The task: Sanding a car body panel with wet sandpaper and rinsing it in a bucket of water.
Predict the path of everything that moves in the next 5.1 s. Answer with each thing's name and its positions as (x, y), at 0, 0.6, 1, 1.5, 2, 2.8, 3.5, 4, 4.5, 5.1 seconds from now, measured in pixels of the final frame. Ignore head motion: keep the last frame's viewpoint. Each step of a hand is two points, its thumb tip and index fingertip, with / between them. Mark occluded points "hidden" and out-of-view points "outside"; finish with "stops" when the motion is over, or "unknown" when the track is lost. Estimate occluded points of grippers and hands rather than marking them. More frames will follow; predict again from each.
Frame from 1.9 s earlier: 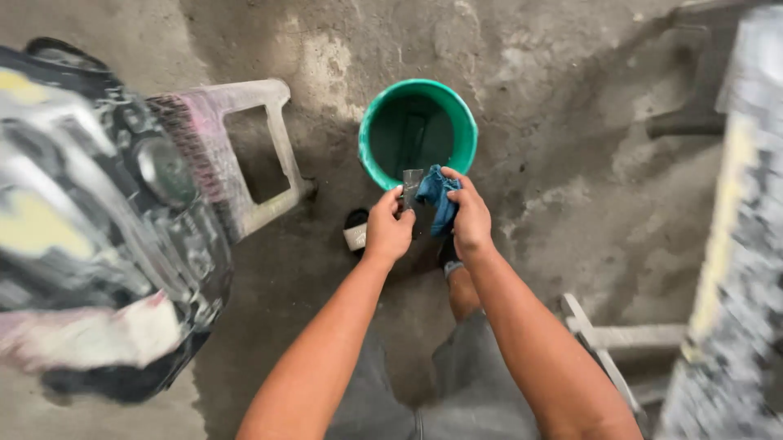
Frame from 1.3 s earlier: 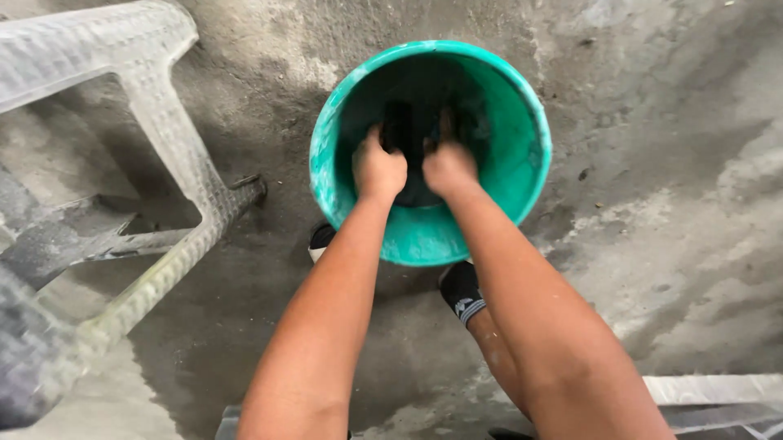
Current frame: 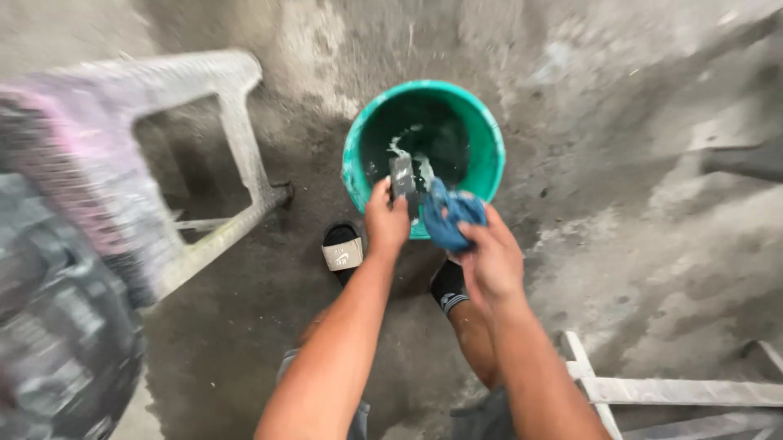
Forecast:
blue cloth: (450, 216) (558, 275) (642, 331) (689, 392) outside outside outside outside (656, 235) hidden
small dark grey sandpaper piece: (403, 181) (489, 244) (543, 293) (576, 281) (523, 281) (600, 316) (428, 291) (573, 281) (621, 222) hidden
left hand: (402, 197)/(396, 177) (485, 328)/(481, 282) outside/(541, 379) outside/(568, 415) outside/(509, 406) outside outside/(395, 419) outside/(566, 369) (590, 413)/(578, 327) (154, 416)/(32, 386)
right hand: (463, 229)/(461, 200) (539, 250)/(505, 254) (651, 333)/(627, 297) (700, 412)/(669, 363) outside outside outside outside (669, 280)/(682, 242) outside/(135, 408)

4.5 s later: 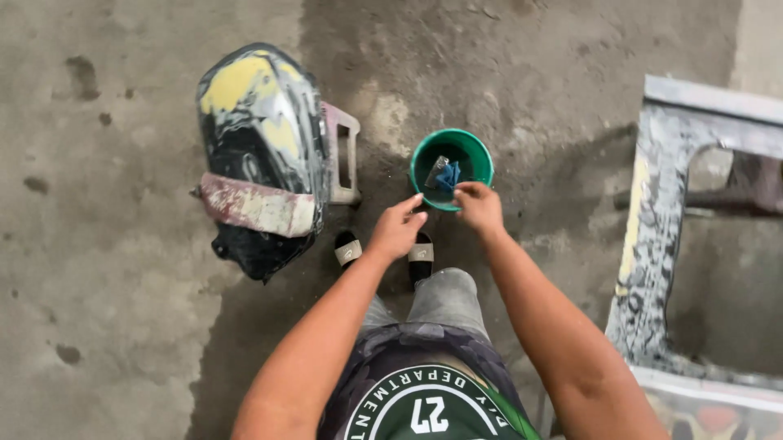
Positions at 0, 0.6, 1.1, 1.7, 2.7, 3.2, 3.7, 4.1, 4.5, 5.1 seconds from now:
maroon and white sandpaper strip: (257, 207) (270, 210) (280, 205) (272, 206) (249, 188) (234, 189) (212, 177) (212, 189) (199, 189) (223, 130)
left hand: (425, 216)/(421, 195) (267, 220)/(238, 194) (262, 218)/(237, 188) (223, 226)/(211, 216) (181, 179)/(127, 127) (141, 216)/(148, 175) (164, 167)/(180, 164) (173, 188)/(186, 177) (164, 181)/(178, 175) (165, 124)/(179, 106)
right hand: (456, 190)/(462, 182) (275, 224)/(274, 196) (284, 217)/(279, 205) (263, 215)/(258, 201) (239, 182)/(239, 169) (224, 178)/(225, 168) (240, 187)/(244, 184) (174, 182)/(197, 158) (186, 169)/(201, 160) (201, 177)/(241, 147)

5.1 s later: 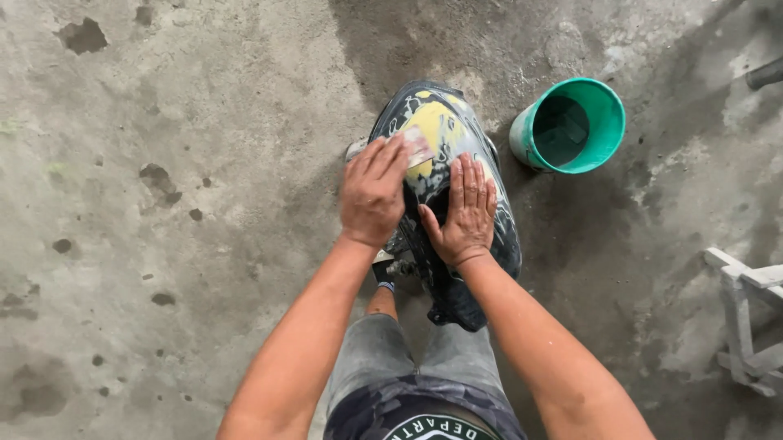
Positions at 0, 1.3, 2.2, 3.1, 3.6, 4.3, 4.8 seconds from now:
maroon and white sandpaper strip: (412, 149) (431, 139) (391, 197) (363, 165) (361, 162) (352, 166) (398, 163)
left hand: (394, 169)/(404, 144) (422, 169)/(433, 139) (376, 219)/(381, 192) (356, 191)/(353, 163) (356, 182)/(353, 158) (349, 185)/(344, 162) (405, 196)/(401, 167)
right hand: (422, 207)/(458, 161) (421, 217)/(458, 168) (417, 218)/(451, 169) (395, 185)/(411, 136) (393, 182)/(410, 125) (386, 181)/(392, 133) (414, 197)/(444, 142)

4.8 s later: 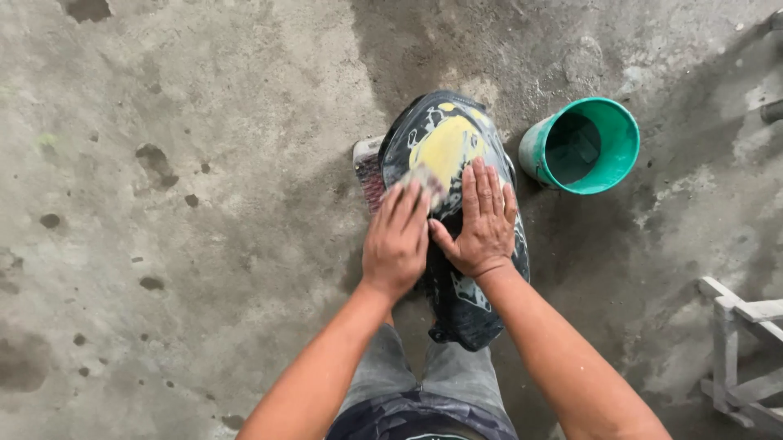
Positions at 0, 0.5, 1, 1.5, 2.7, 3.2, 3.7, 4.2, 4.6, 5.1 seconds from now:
maroon and white sandpaper strip: (421, 187) (424, 174) (418, 184) (418, 162) (410, 172) (414, 186) (420, 194) (417, 186) stops
left hand: (425, 222)/(424, 192) (443, 228)/(424, 177) (442, 235)/(415, 185) (447, 216)/(416, 160) (435, 231)/(402, 172) (440, 243)/(411, 184) (443, 246)/(414, 188) (441, 242)/(410, 181) (436, 238)/(406, 179) (435, 233)/(405, 176)

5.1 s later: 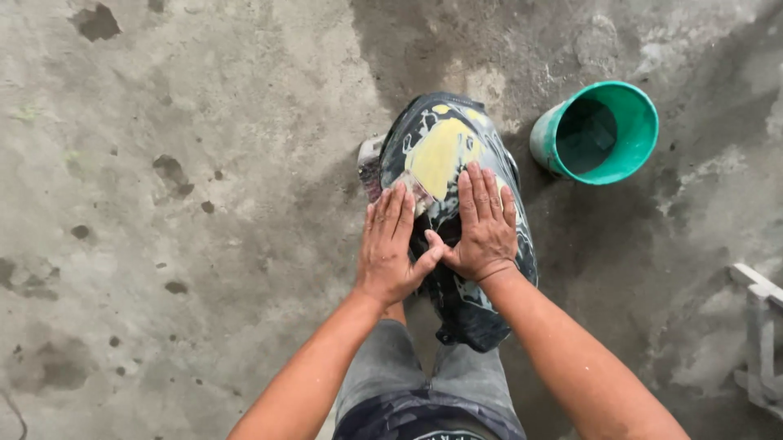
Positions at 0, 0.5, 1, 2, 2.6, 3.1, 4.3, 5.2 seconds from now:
maroon and white sandpaper strip: (414, 193) (411, 188) (421, 170) (421, 158) (445, 107) (435, 109) (404, 211) (400, 161)
left hand: (437, 242)/(405, 186) (438, 240)/(405, 184) (457, 234)/(423, 174) (453, 205)/(415, 150) (468, 154)/(435, 102) (461, 162)/(427, 107) (448, 244)/(399, 203) (441, 198)/(394, 163)
right hand: (428, 234)/(465, 176) (430, 233)/(466, 174) (434, 234)/(466, 172) (429, 228)/(464, 169) (428, 227)/(463, 170) (426, 231)/(461, 173) (444, 216)/(462, 167) (442, 217)/(457, 169)

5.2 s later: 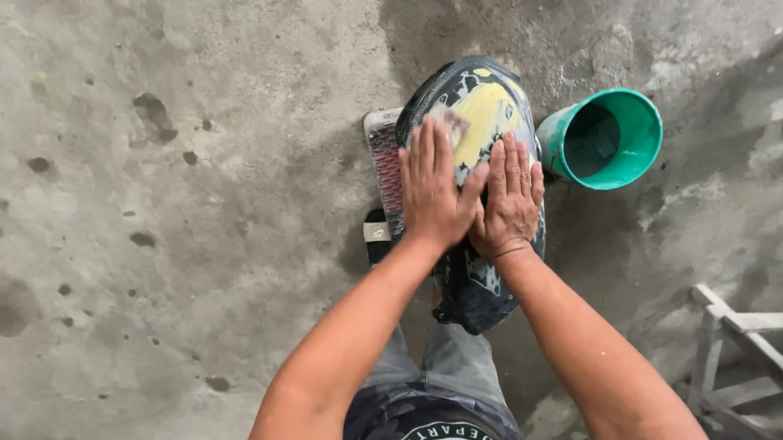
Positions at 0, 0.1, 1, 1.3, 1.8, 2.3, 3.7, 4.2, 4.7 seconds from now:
maroon and white sandpaper strip: (445, 126) (444, 133) (444, 186) (435, 135) (448, 176) (476, 184) (479, 180) (472, 190) (471, 200)
left hand: (482, 174)/(436, 127) (479, 185)/(434, 138) (489, 240)/(439, 191) (449, 170)/(431, 139) (452, 199)/(437, 168) (466, 189)/(470, 171) (490, 200)/(493, 185) (480, 210)/(481, 193) (474, 215)/(477, 199)
right hand: (471, 195)/(501, 147) (471, 195)/(498, 145) (470, 187)/(486, 142) (471, 188)/(484, 144) (467, 185)/(480, 151) (501, 190)/(502, 170) (510, 202)/(505, 178) (512, 202)/(508, 188) (492, 224)/(501, 198)

